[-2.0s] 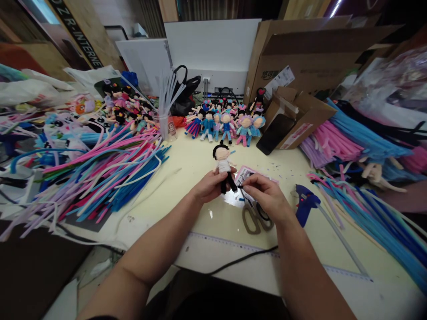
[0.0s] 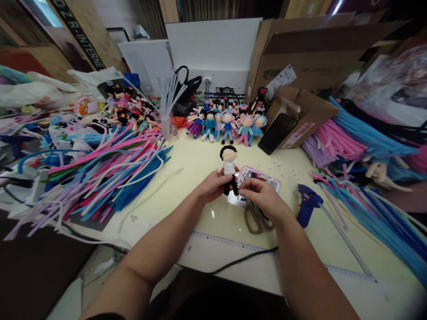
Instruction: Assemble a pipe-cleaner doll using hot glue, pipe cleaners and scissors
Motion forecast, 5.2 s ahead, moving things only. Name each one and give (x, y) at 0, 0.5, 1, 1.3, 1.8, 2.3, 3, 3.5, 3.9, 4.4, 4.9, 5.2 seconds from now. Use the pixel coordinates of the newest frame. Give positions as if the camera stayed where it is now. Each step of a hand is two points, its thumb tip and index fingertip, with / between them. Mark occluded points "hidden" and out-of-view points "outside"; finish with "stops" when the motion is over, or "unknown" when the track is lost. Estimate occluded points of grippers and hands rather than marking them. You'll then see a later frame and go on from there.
pipe-cleaner doll with white shirt and black trousers: (230, 169) (232, 168) (232, 169) (232, 169) (232, 169) (230, 167) (227, 166) (220, 165) (217, 166) (214, 166) (218, 164) (222, 164)
left hand: (235, 176)/(239, 170) (240, 183)/(238, 174) (240, 190)/(238, 174) (241, 190)/(238, 174) (241, 191)/(240, 175) (242, 190)/(238, 186) (240, 187)/(237, 182) (237, 179)/(233, 177) (236, 178)/(231, 176) (233, 176)/(228, 172) (233, 177)/(227, 172) (232, 180)/(228, 171)
right hand: (238, 191)/(240, 191) (240, 187)/(239, 189) (241, 188)/(242, 189) (242, 188)/(240, 190) (243, 190)/(241, 190) (246, 188)/(246, 188) (246, 186)/(246, 186) (241, 181)/(243, 181) (236, 181)/(239, 184) (233, 183)/(236, 186) (234, 186)/(236, 186) (240, 192)/(236, 187)

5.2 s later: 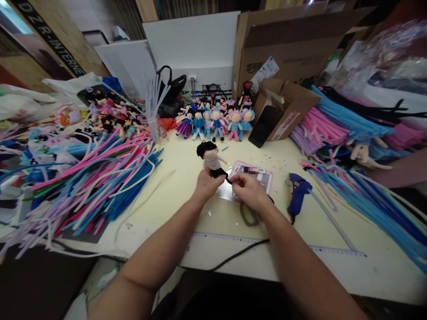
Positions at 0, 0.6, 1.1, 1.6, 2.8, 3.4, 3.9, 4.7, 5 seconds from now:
short black pipe cleaner: (230, 181) (232, 181) (233, 181) (233, 182) (226, 186) (226, 183) (227, 181) (240, 170) (239, 170)
left hand: (224, 177)/(220, 168) (225, 180)/(221, 175) (227, 182)/(225, 176) (227, 180)/(224, 176) (228, 173)/(223, 174) (226, 172)/(220, 171) (226, 172)/(220, 170) (231, 178)/(227, 175) (232, 179)/(228, 175)
right hand: (233, 188)/(229, 183) (236, 180)/(236, 184) (234, 177)/(237, 181) (235, 177)/(235, 179) (228, 179)/(229, 178) (224, 185)/(233, 176) (229, 182)/(226, 182) (238, 171)/(240, 178) (238, 171)/(246, 165)

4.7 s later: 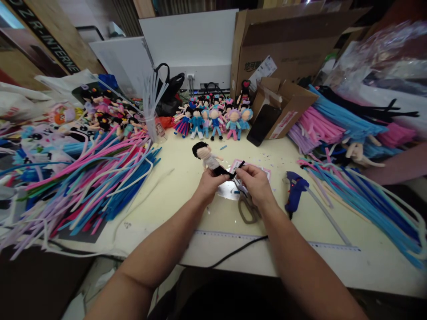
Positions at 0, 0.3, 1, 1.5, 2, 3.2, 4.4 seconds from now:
pipe-cleaner doll with white shirt and black trousers: (212, 164) (212, 163) (207, 163) (205, 163) (203, 164) (211, 163) (207, 165)
short black pipe cleaner: (238, 168) (238, 169) (230, 172) (225, 179) (224, 176) (233, 175) (229, 174)
left hand: (230, 176)/(226, 173) (231, 177)/(226, 173) (226, 172)/(221, 170) (225, 171)/(220, 169) (223, 170)/(217, 168) (229, 176)/(225, 173) (226, 174)/(223, 171)
right hand: (237, 169)/(238, 176) (237, 169)/(244, 163) (231, 173)/(228, 171) (224, 178)/(232, 176) (223, 184)/(227, 177) (234, 171)/(236, 170) (232, 174)/(231, 176)

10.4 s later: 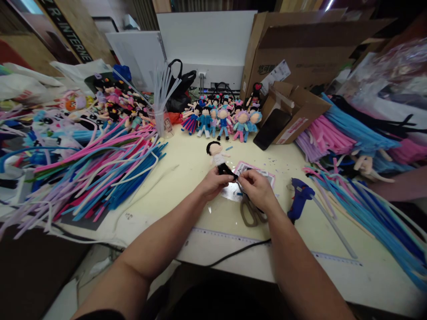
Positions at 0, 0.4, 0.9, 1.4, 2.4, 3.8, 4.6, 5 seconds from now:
pipe-cleaner doll with white shirt and black trousers: (220, 162) (220, 161) (220, 160) (222, 160) (211, 158) (209, 157) (205, 158) (205, 158)
black-handled scissors: (252, 202) (252, 202) (252, 202) (252, 202) (252, 202) (227, 179) stops
left hand: (235, 178)/(230, 172) (236, 178)/(230, 171) (235, 178)/(229, 170) (237, 181)/(231, 173) (227, 170)/(220, 165) (220, 164)/(218, 164) stops
right hand: (239, 178)/(241, 183) (238, 178)/(240, 184) (237, 178)/(241, 183) (238, 181)/(242, 185) (253, 181)/(256, 184) (230, 180)/(228, 177) stops

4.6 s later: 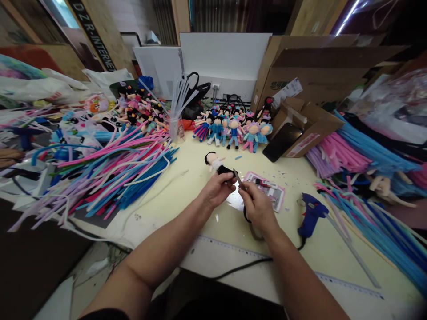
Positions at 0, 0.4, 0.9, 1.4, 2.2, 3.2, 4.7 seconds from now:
pipe-cleaner doll with white shirt and black trousers: (218, 165) (217, 166) (219, 166) (215, 169) (215, 168) (214, 169) (226, 171)
black-handled scissors: (243, 191) (245, 190) (244, 190) (247, 195) (250, 195) (245, 198) (260, 190)
left hand: (233, 175)/(230, 173) (231, 173)/(230, 173) (233, 174)/(232, 175) (232, 174)/(229, 173) (231, 173)/(228, 173) (235, 176)/(228, 172) (245, 181)/(243, 180)
right hand: (240, 191)/(238, 188) (242, 190)/(241, 187) (240, 191)/(238, 188) (243, 188)/(240, 189) (245, 187)/(240, 190) (238, 191)/(235, 193) (246, 186)/(247, 185)

